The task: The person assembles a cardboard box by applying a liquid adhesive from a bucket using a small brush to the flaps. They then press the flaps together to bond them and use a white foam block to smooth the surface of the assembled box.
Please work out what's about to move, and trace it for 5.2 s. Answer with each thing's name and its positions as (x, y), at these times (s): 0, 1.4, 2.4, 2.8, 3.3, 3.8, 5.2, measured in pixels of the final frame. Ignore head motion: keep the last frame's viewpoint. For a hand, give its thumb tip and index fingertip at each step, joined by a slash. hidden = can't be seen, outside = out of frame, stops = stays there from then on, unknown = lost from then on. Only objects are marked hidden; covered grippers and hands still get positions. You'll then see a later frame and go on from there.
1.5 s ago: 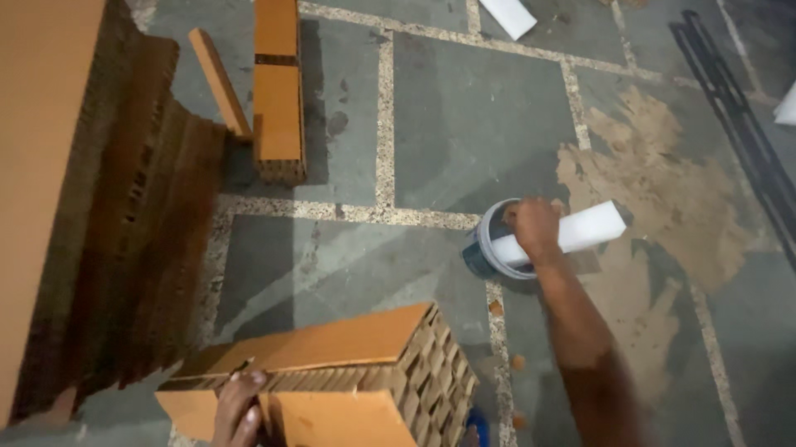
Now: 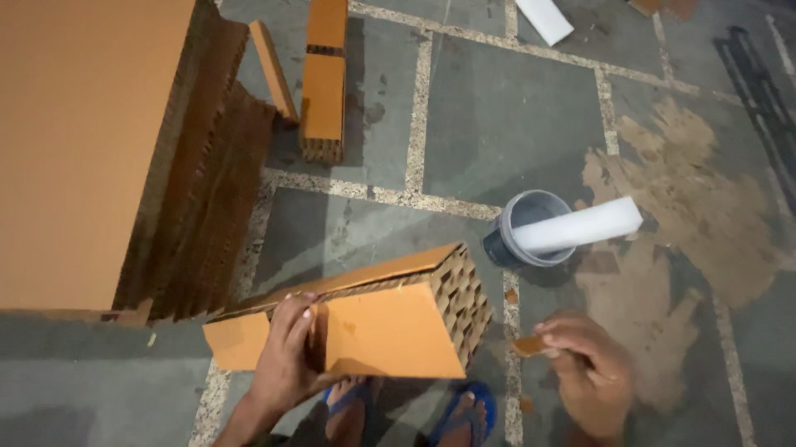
small cardboard glue applicator: (530, 345) hidden (459, 359) (450, 349) (432, 345) (507, 330) (491, 356)
left hand: (349, 372)/(311, 308) (379, 362)/(352, 291) (389, 356)/(365, 288) (387, 356)/(363, 288) (387, 355)/(364, 286) (380, 353)/(356, 286) (350, 391)/(315, 318)
right hand: (549, 344)/(547, 338) (475, 372)/(460, 346) (458, 376)/(460, 369) (457, 368)/(454, 362) (441, 373)/(432, 359) (520, 345)/(526, 336) (511, 357)/(507, 350)

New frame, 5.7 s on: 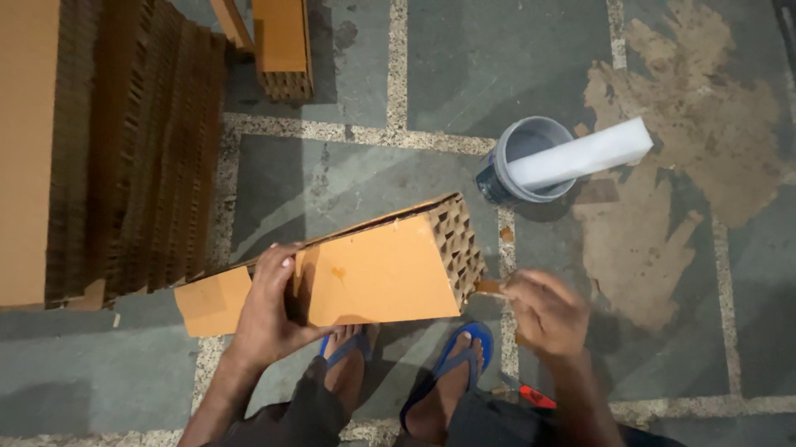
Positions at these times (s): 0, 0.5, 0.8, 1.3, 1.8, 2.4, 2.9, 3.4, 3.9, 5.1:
notched honeycomb cardboard block: (326, 273) (323, 216) (332, 216) (344, 216) (375, 209) (378, 201) (373, 187) (371, 190) (376, 190) (380, 196)
small cardboard glue applicator: (490, 288) (521, 259) (491, 264) (435, 271) (424, 279) (413, 280) (409, 278) (402, 249) (388, 216) (536, 139)
left hand: (340, 327)/(292, 257) (376, 227)/(347, 165) (378, 213)/(350, 158) (266, 310)/(229, 266) (300, 295)/(278, 263) (315, 298)/(294, 261) (299, 314)/(245, 262) (306, 305)/(259, 256) stops
right hand: (509, 291)/(506, 285) (525, 262)/(526, 254) (504, 269)/(506, 262) (444, 271)/(444, 264) (432, 280)/(432, 273) (423, 279)/(421, 274) (420, 279)/(418, 275) (411, 250)/(410, 244) (396, 216)/(388, 210) (539, 137)/(537, 136)

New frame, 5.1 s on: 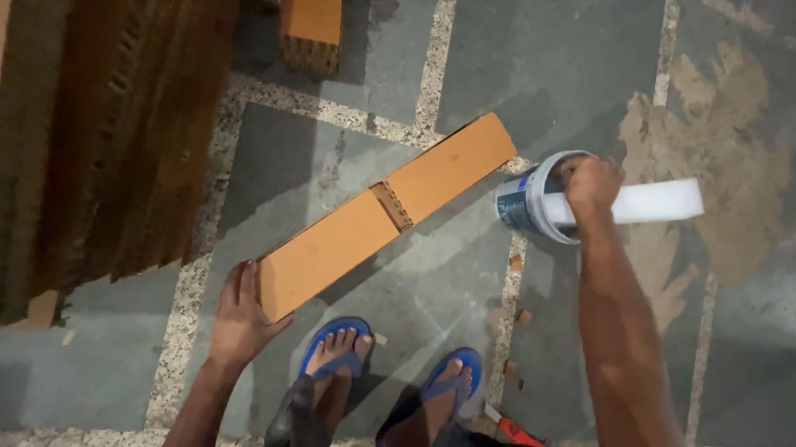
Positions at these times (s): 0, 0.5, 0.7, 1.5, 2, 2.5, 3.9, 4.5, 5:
small cardboard glue applicator: (562, 173) (577, 174) (566, 172) (407, 240) (396, 241) (399, 239) (399, 248) (406, 241) (403, 241)
right hand: (566, 171)/(564, 169) (594, 174)/(591, 167) (582, 174)/(582, 168) (420, 247)/(415, 240) (408, 250)/(398, 235) (410, 243)/(401, 234) (407, 256)/(407, 250) (409, 249)/(410, 246) (415, 250)/(409, 241)

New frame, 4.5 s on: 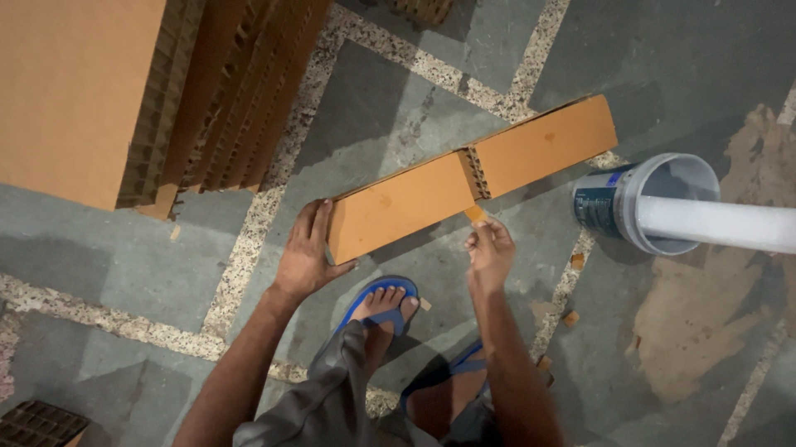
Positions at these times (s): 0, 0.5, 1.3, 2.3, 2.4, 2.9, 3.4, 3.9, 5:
notched honeycomb cardboard block: (473, 174) (476, 173) (478, 173) (461, 173) (465, 173) (470, 182) (457, 174) (456, 214) (404, 234)
small cardboard glue applicator: (476, 215) (480, 213) (476, 207) (581, 286) (577, 285) (576, 272) (568, 249) stops
left hand: (354, 267)/(326, 200) (355, 266)/(327, 198) (356, 263)/(331, 198) (349, 254)/(328, 194) (352, 254)/(330, 191) (355, 261)/(338, 197) (343, 251)/(318, 192) (304, 249)/(318, 222) (230, 281)/(269, 260)
right hand: (479, 224)/(480, 221) (491, 225)/(488, 214) (485, 219)/(475, 203) (592, 295)/(592, 296) (584, 289)/(584, 292) (589, 285)/(582, 284) (565, 273)/(567, 274) (569, 284)/(565, 280) (574, 231)/(552, 234)

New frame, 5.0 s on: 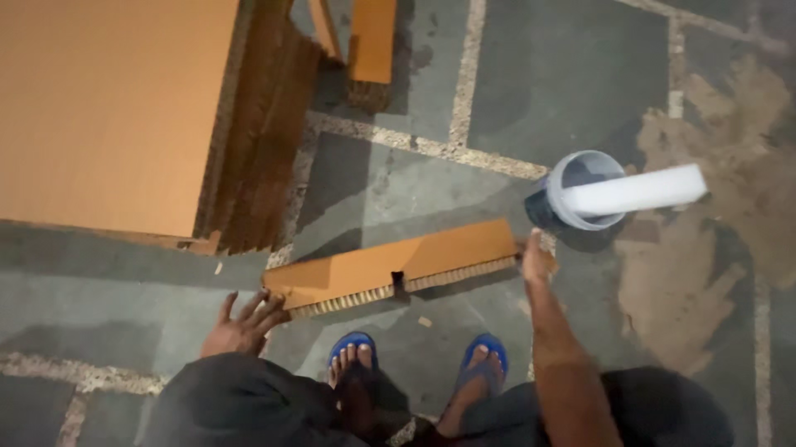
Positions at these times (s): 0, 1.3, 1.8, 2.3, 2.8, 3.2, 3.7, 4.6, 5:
notched honeycomb cardboard block: (396, 267) (385, 278) (385, 285) (384, 283) (384, 283) (385, 283) (390, 268) (383, 273) (374, 285)
left hand: (260, 336)/(289, 311) (536, 207)/(533, 184) (468, 259)/(461, 249) (440, 262)/(431, 259) (437, 262)/(429, 260) (456, 276)/(446, 251) (456, 256)/(450, 231) (459, 270)/(440, 233) (448, 282)/(440, 255)
right hand: (538, 230)/(526, 240) (473, 249)/(479, 229) (470, 257)/(470, 244) (443, 260)/(447, 247) (441, 260)/(446, 245) (474, 265)/(477, 255) (467, 254)/(472, 236) (445, 265)/(446, 256) (465, 271)/(468, 258)

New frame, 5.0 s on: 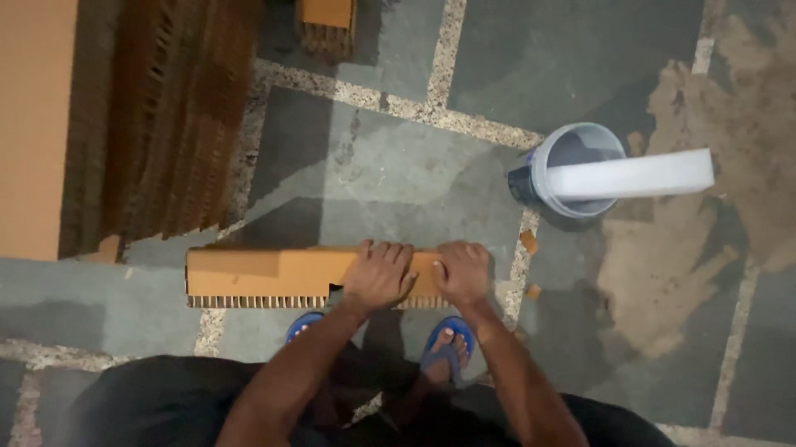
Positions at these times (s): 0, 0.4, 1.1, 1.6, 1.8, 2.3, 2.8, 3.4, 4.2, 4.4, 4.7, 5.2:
notched honeycomb cardboard block: (336, 276) (345, 255) (346, 264) (340, 272) (347, 269) (349, 258) (355, 251) (400, 218) (411, 217) (407, 212) (398, 215) (400, 216)
left hand: (415, 275)/(408, 245) (427, 261)/(416, 223) (432, 267)/(416, 224) (428, 286)/(409, 244) (428, 278)/(413, 231) (429, 266)/(407, 215) (379, 287)/(383, 231) (431, 252)/(434, 193) (376, 192)/(359, 156) (363, 188)/(340, 168) (380, 192)/(359, 174) (326, 186)/(305, 167)
right hand: (436, 262)/(440, 247) (427, 244)/(436, 227) (416, 252)/(420, 239) (434, 241)/(441, 226) (433, 236)/(440, 225) (387, 247)/(391, 217) (407, 225)/(413, 209) (490, 195)/(494, 182) (497, 206)/(503, 197) (498, 202)/(504, 185) (470, 203)/(472, 188) (479, 194)/(486, 184)

